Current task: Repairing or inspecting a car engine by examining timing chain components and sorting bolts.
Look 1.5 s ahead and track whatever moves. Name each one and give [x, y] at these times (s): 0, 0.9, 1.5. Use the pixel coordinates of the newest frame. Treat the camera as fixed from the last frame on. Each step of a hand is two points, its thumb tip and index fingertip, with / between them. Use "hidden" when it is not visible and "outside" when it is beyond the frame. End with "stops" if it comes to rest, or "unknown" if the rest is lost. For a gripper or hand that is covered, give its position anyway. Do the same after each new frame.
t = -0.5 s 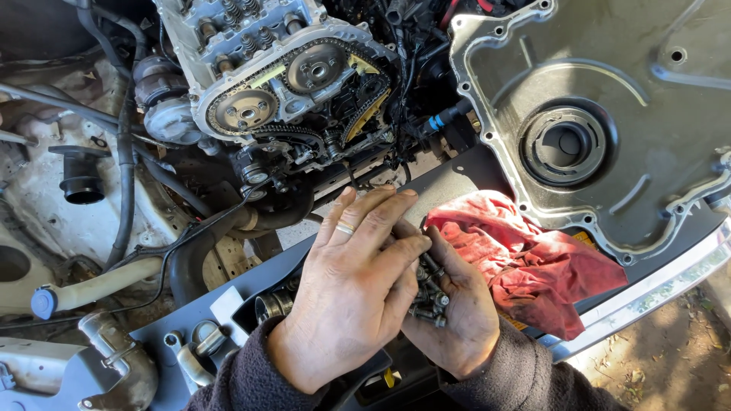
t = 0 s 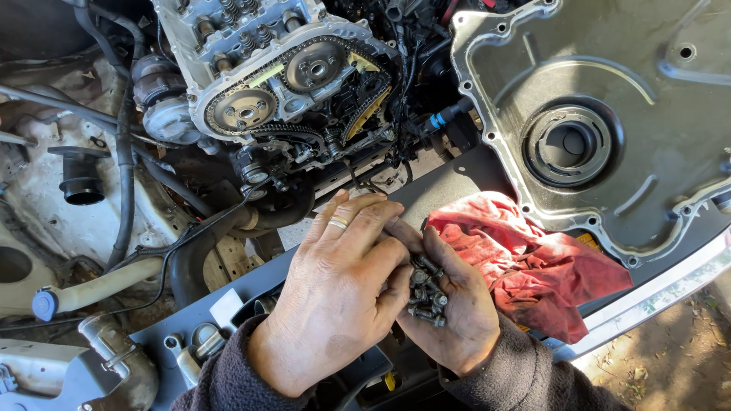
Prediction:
left hand: [408, 272]/[398, 260] [401, 280]/[413, 268] [385, 271]/[382, 262]

